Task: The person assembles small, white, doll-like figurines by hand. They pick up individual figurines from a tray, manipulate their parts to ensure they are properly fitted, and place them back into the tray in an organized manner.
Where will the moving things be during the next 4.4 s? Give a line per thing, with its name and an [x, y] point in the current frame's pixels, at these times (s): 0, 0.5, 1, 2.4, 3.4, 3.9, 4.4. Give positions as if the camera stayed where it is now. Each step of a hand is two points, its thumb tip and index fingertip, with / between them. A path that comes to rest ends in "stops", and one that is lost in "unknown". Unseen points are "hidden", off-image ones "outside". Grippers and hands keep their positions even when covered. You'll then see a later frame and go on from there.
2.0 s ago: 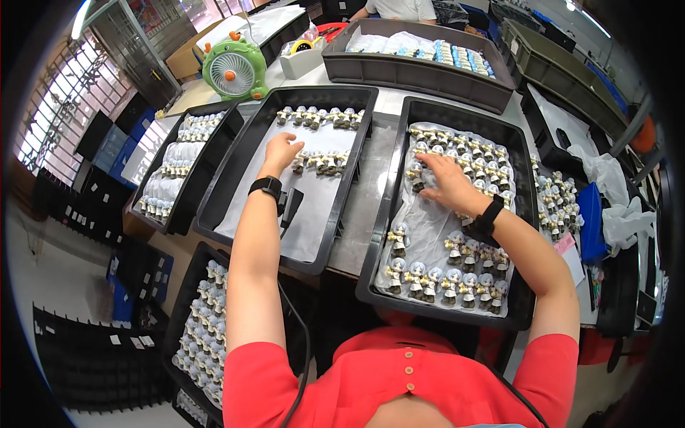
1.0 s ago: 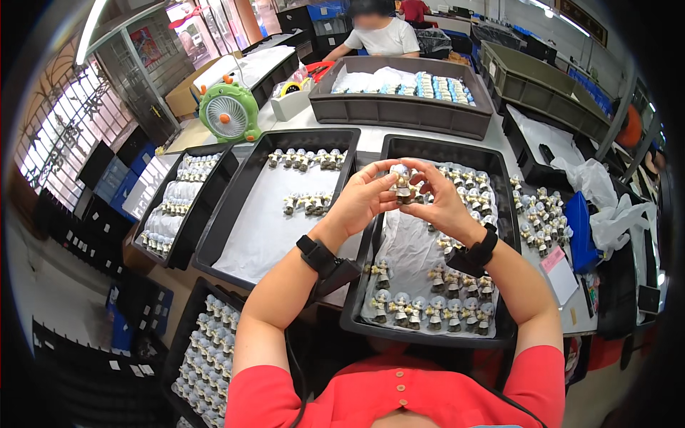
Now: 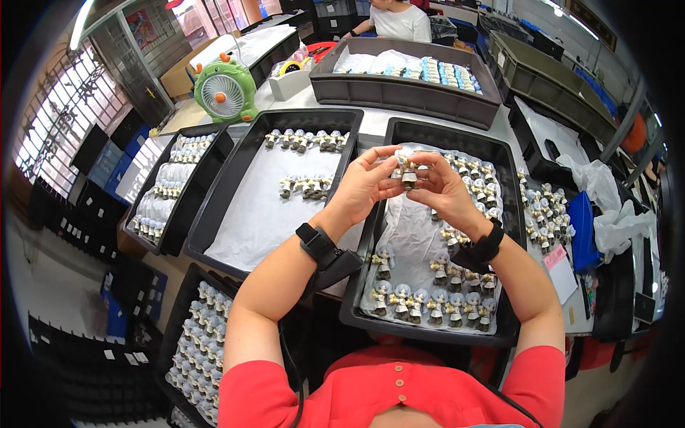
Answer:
small white doll figurine: [407, 168] [408, 169] [409, 168] [411, 175] [422, 186] [422, 177] [410, 175]
left hand: [393, 157]/[399, 149] [398, 157]/[399, 152] [399, 158]/[400, 157] [377, 144]/[426, 176] [407, 168]/[431, 187] [417, 180]/[426, 166] [414, 187]/[415, 162]
right hand: [410, 198]/[409, 161] [415, 191]/[412, 156] [417, 185]/[412, 154] [415, 189]/[417, 164] [436, 162]/[416, 168] [447, 151]/[419, 156] [423, 169]/[409, 154]

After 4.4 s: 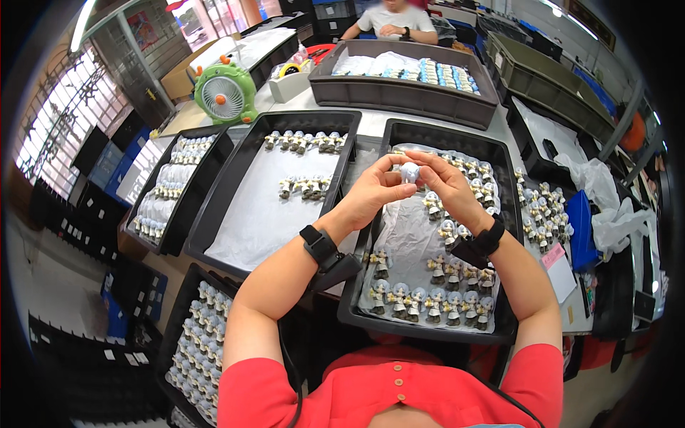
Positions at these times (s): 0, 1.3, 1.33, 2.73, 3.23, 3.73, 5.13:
small white doll figurine: [409, 174] [278, 180] [278, 179] [275, 184] stops
small white doll figurine: [380, 263] [380, 263] [380, 263] [406, 177] [409, 181] [409, 179] [412, 173]
left hand: [413, 187]/[414, 162] [277, 174]/[276, 171] [276, 175]/[276, 172] [392, 158]/[417, 160] [398, 160]/[412, 167] [396, 160]/[410, 168] [403, 166]/[410, 153]
right hand: [421, 169]/[408, 154] [404, 223]/[398, 215] [402, 226]/[397, 217] [409, 203]/[414, 141] [414, 202]/[411, 155] [416, 200]/[409, 157] [410, 201]/[423, 137]

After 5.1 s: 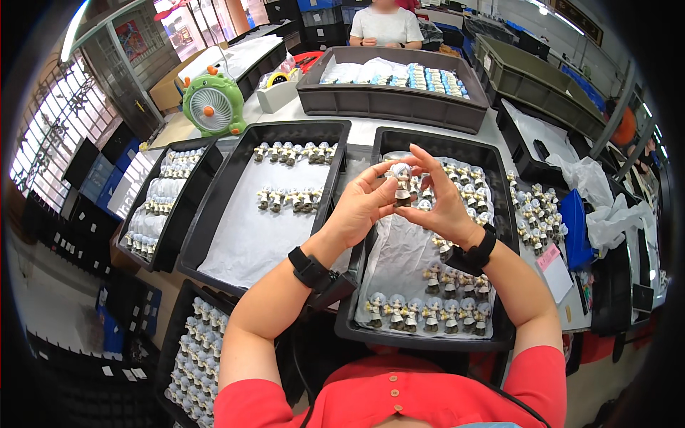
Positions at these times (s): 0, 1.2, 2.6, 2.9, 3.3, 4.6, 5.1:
small white doll figurine: [401, 184] [401, 189] [369, 159] [265, 158] [253, 193] [259, 199] [265, 197]
left hand: [392, 178]/[399, 163] [401, 187]/[408, 173] [381, 162]/[374, 147] [283, 157]/[271, 146] [262, 191]/[253, 186] [274, 199]/[251, 189] [283, 202]/[262, 187]
right hand: [401, 212]/[412, 147] [394, 218]/[405, 154] [403, 208]/[407, 158] [402, 200]/[399, 165] [408, 198]/[403, 182] [412, 196]/[408, 185] [414, 193]/[411, 184]

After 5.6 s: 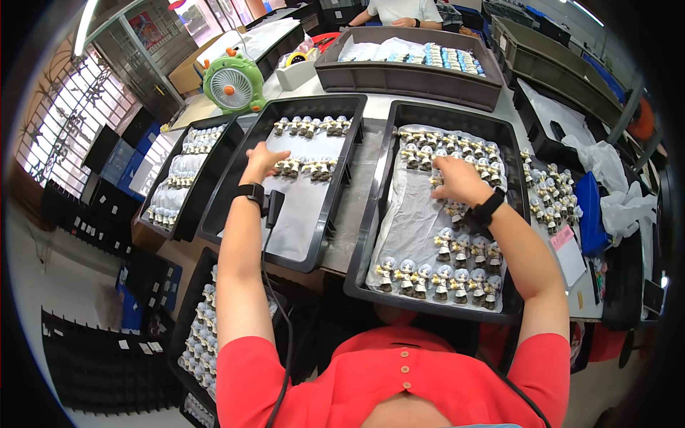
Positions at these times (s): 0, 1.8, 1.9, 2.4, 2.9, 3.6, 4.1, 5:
small white doll figurine: [438, 180] [420, 143] [420, 143] [415, 146] [414, 143] [412, 141] [403, 141] [257, 147]
left hand: [291, 152]/[268, 146] [405, 134]/[420, 130] [406, 134]/[420, 132] [403, 132]/[429, 136] [405, 130]/[429, 135] [398, 127]/[423, 132] [406, 131]/[415, 134] [258, 149]/[254, 142]
right hand: [438, 193]/[437, 167] [413, 174]/[434, 109] [414, 174]/[434, 109] [407, 181]/[430, 108] [409, 180]/[435, 107] [411, 175]/[430, 109] [414, 168]/[417, 127] [425, 152]/[422, 135]

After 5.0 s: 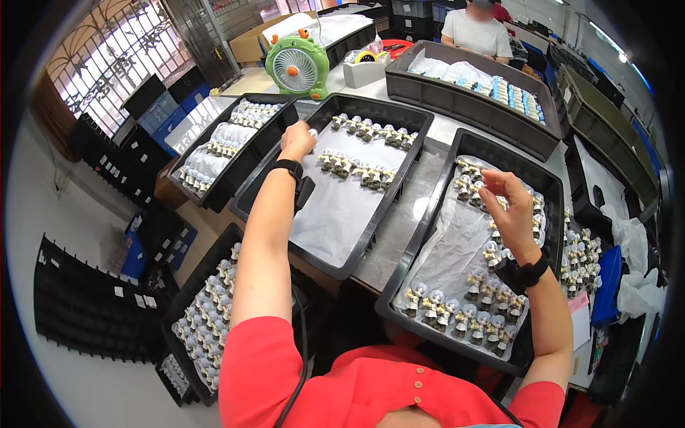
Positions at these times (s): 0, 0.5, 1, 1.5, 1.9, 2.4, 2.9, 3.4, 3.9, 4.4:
small white doll figurine: [310, 137] [318, 152] [319, 154] [316, 155] stops
small white doll figurine: hidden hidden hidden [493, 220] [481, 190] stops
left hand: [311, 139]/[308, 131] [314, 154]/[315, 148] [317, 153]/[321, 143] [393, 113]/[397, 108] [475, 178]/[476, 165] [475, 180]/[482, 160] [470, 168]/[480, 160] [481, 183]/[479, 167] [478, 177]/[491, 177] [477, 169]/[499, 181]
right hand: [484, 190]/[486, 173] [477, 201]/[477, 186] [479, 202]/[477, 188] [491, 228]/[493, 216] [486, 196]/[487, 191] [467, 215]/[489, 157] [467, 211]/[496, 153] [463, 213]/[490, 155] [464, 215]/[502, 157] [462, 218]/[507, 150]

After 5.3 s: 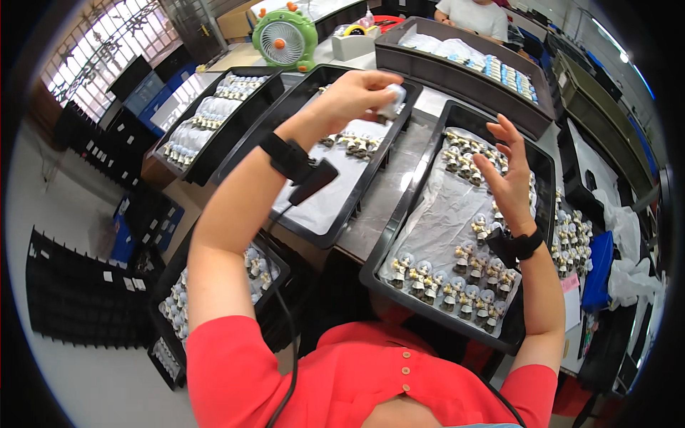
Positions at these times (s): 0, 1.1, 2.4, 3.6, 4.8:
small white doll figurine: [391, 103] [342, 190] stops
small white doll figurine: hidden [490, 175] [482, 151] [456, 160] [358, 142]
left hand: [398, 94]/[400, 83] [372, 144]/[367, 135] [468, 136]/[466, 126] [453, 148]/[467, 143] [364, 137]/[366, 138]
right hand: [477, 156]/[502, 117] [484, 173]/[484, 159] [478, 159]/[485, 131] [446, 186]/[470, 126] [462, 171]/[497, 116]

